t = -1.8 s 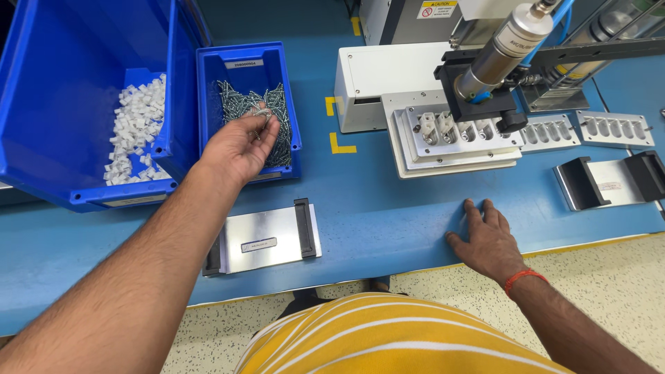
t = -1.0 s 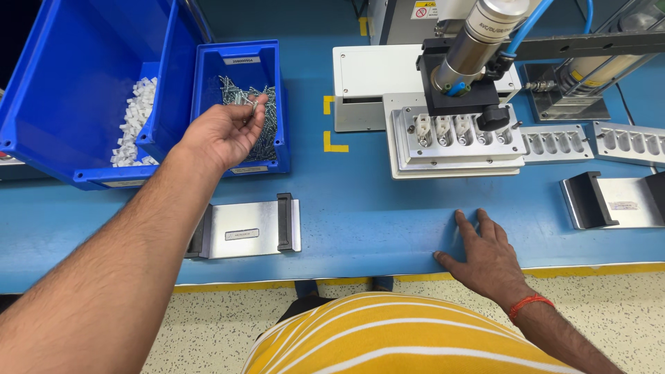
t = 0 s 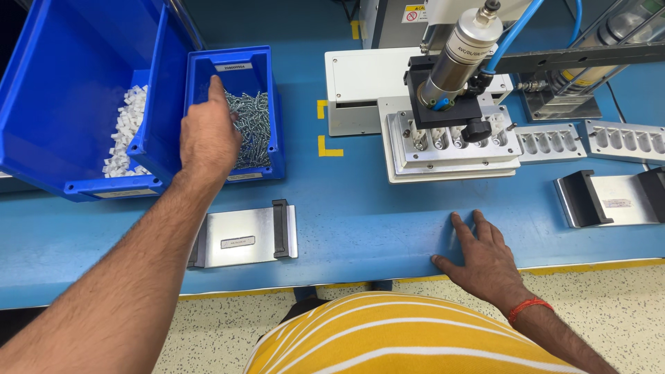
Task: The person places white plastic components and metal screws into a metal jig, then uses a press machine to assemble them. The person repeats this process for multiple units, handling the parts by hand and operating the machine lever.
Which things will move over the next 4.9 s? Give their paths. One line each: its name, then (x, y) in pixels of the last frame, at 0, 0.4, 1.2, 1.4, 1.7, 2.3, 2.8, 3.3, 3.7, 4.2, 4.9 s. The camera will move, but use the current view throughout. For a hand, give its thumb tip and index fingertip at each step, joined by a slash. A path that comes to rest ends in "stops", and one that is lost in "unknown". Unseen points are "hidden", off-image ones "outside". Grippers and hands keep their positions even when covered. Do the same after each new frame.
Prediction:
handful of metal screws: (236, 115) (227, 118) (339, 186) (333, 172) (336, 165) (336, 159) (325, 157) (321, 173) (318, 172) stops
metal screw: hidden hidden (371, 186) (368, 173) (371, 161) (367, 170) (443, 118) (435, 129) (434, 131) (437, 123) (444, 125)
left hand: (228, 126)/(211, 84) (235, 121)/(236, 112) (356, 184)/(368, 173) (352, 168)/(366, 153) (359, 162)/(375, 158) (354, 157)/(373, 159) (347, 150)/(366, 154) (347, 168)/(359, 169) (346, 165)/(357, 169) stops
right hand: (436, 262)/(457, 218) (437, 258)/(454, 228) (386, 199)/(379, 177) (385, 182)/(381, 167) (383, 168)/(378, 153) (389, 170)/(389, 156) (453, 114)/(459, 108) (446, 130)/(452, 126) (447, 132)/(452, 130) (449, 126)/(454, 131) (450, 115)/(451, 114)

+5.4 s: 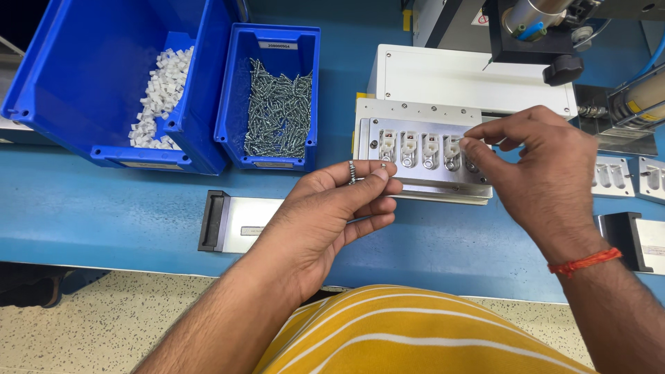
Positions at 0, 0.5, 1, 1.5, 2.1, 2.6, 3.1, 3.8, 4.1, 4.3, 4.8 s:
handful of metal screws: (353, 172) (366, 175) (385, 178) (375, 194) (399, 173) (378, 194) (355, 175) (395, 186) (398, 187) (398, 186) (385, 160)
metal screw: hidden (403, 166) (445, 182) (479, 144) hidden hidden hidden hidden hidden hidden hidden
metal screw: hidden hidden hidden hidden hidden (450, 142) (434, 138) hidden hidden hidden hidden
left hand: (383, 174)/(395, 176) (399, 176)/(410, 180) (419, 179)/(429, 189) (384, 182)/(409, 191) (411, 182)/(428, 182) (389, 162)/(418, 171) (366, 185)/(385, 172) (404, 194)/(403, 176) (409, 198)/(400, 172) (406, 195)/(404, 170) (387, 162)/(399, 158)
right hand: (469, 146)/(477, 140) (449, 160)/(446, 143) (461, 174)/(454, 166) (488, 147)/(500, 138) (444, 172)/(441, 151) (461, 155)/(460, 141) (444, 142)/(449, 132) (415, 172)/(409, 168) (422, 169)/(424, 176) (422, 168)/(424, 173) (424, 154)/(422, 142)

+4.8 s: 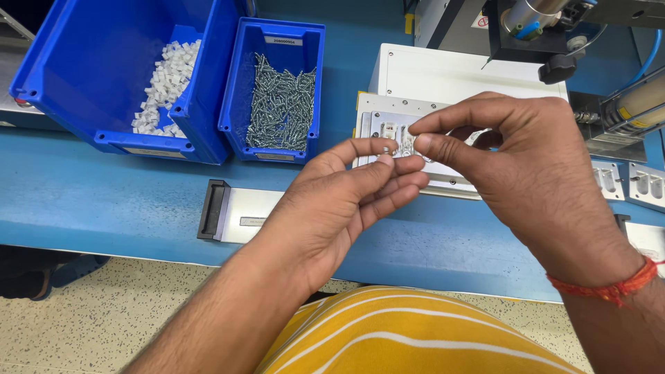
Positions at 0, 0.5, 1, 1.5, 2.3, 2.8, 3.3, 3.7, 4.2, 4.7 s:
five-slot metal jig plate: (428, 145) (428, 145) (428, 145) (428, 145) (428, 145) (427, 139) (297, 183) (269, 206) (273, 210) (266, 210)
handful of metal screws: (386, 152) (364, 160) (340, 174) (341, 186) (306, 176) hidden hidden hidden hidden hidden
metal screw: (412, 139) (420, 127) hidden hidden hidden hidden hidden hidden hidden hidden
metal screw: hidden hidden (373, 159) (411, 118) (391, 132) hidden hidden hidden hidden hidden
left hand: (387, 153)/(399, 151) (362, 162)/(378, 159) (367, 163)/(377, 166) (361, 146)/(373, 158) (303, 150)/(315, 152) (264, 134)/(260, 120) (155, 243)/(157, 225) (127, 125)/(141, 115) (249, 131)/(252, 108) (226, 93)/(234, 99)
right hand: (423, 147)/(421, 136) (425, 131)/(431, 122) (411, 142)/(412, 124) (417, 128)/(422, 114) (400, 140)/(409, 113) (422, 175)/(421, 104) (315, 219)/(310, 146) (282, 234)/(279, 179) (280, 243)/(282, 174) (290, 247)/(303, 213)

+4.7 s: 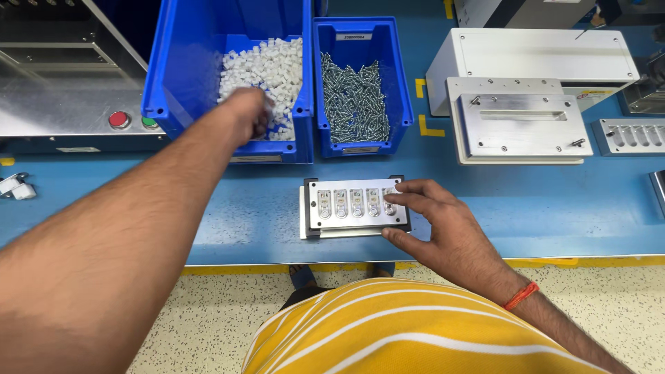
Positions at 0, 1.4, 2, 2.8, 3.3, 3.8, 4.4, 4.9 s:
handful of white plastic parts: (264, 112) (230, 107) (336, 181) (331, 204) (314, 224) (317, 226) (320, 225) (332, 219)
small white plastic part: hidden hidden (342, 164) (405, 188) (390, 190) stops
small white plastic part: hidden hidden hidden hidden hidden hidden (331, 201) (347, 191)
left hand: (268, 96)/(275, 102) (235, 86)/(244, 83) (341, 155)/(364, 147) (328, 170)/(347, 180) (313, 198)/(331, 199) (320, 197)/(337, 197) (325, 195)/(341, 195) (342, 188)/(351, 184)
right hand: (386, 235)/(388, 201) (387, 221)/(387, 193) (392, 172)/(377, 155) (410, 189)/(403, 182) (397, 191)/(393, 187) (393, 190)/(392, 189) (390, 190)/(400, 191) (387, 183)/(392, 184)

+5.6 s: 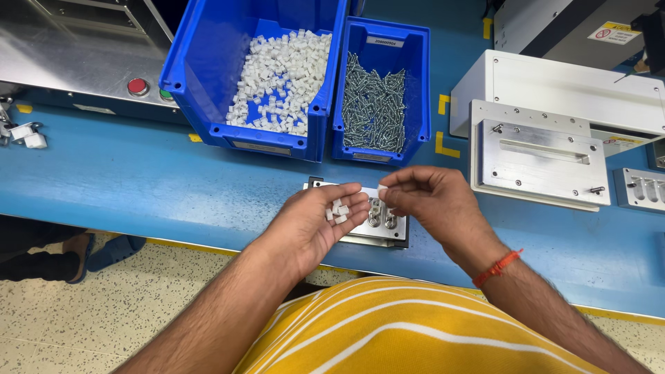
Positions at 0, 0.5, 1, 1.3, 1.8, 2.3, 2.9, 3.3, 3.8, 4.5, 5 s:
handful of white plastic parts: (338, 212) (322, 226) (317, 231) (319, 230) (325, 226) (326, 216) (308, 220) (315, 218) (320, 211) (327, 211) (314, 206)
small white plastic part: (382, 191) (379, 203) (376, 203) (377, 203) (377, 208) stops
small white plastic part: hidden hidden hidden (335, 200) (347, 197) (355, 191) (365, 198) (364, 199) (362, 201) stops
small white plastic part: hidden hidden hidden hidden hidden hidden hidden hidden hidden (331, 192) (348, 181)
left hand: (345, 189)/(359, 191) (325, 207)/(333, 202) (329, 204)/(340, 199) (332, 202)/(340, 199) (341, 201)/(348, 193) (341, 194)/(346, 191) (323, 211)/(334, 196) (322, 202)/(332, 194) (322, 193)/(334, 190) (327, 193)/(342, 189) (312, 191)/(325, 183)
right hand: (385, 197)/(382, 188) (385, 205)/(386, 200) (381, 204)/(384, 200) (381, 203)/(385, 198) (376, 200)/(377, 194) (366, 200)/(362, 191) (369, 199)/(371, 197) (367, 199)/(369, 196) (367, 199)/(370, 198) (336, 202)/(331, 188) (354, 185)/(350, 179)

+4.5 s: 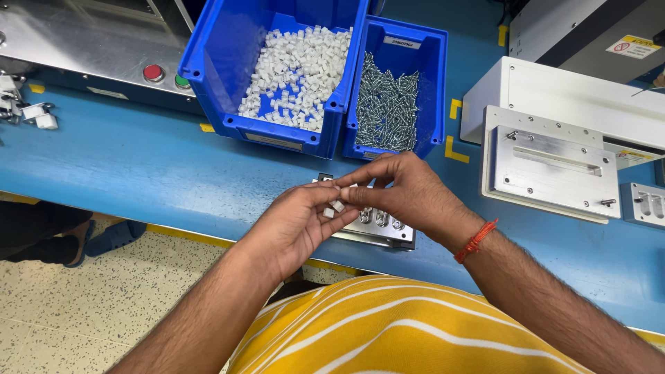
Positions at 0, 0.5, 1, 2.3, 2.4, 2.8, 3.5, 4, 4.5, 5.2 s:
handful of white plastic parts: (334, 209) (321, 203) (318, 200) (295, 221) (295, 219) (301, 213) hidden hidden hidden hidden
small white plastic part: (339, 190) (357, 180) (370, 176) (357, 199) (357, 198) hidden hidden (354, 208) stops
small white plastic part: hidden hidden hidden (317, 190) (318, 188) (326, 180) (358, 192) (339, 192) stops
left hand: (335, 190)/(350, 187) (320, 188)/(333, 181) (315, 187)/(329, 180) (311, 191)/(317, 187) (311, 187)/(317, 186) (317, 174)/(321, 185) (308, 21)/(290, 19) (332, 191)/(329, 190) (336, 199)/(331, 200) (336, 200)/(327, 202)
right hand: (344, 200)/(339, 186) (363, 184)/(358, 178) (371, 179)/(373, 171) (362, 195)/(366, 194) (361, 196)/(365, 193) (332, 192)/(326, 176) (360, 198)/(357, 193) (345, 197)/(347, 194) stops

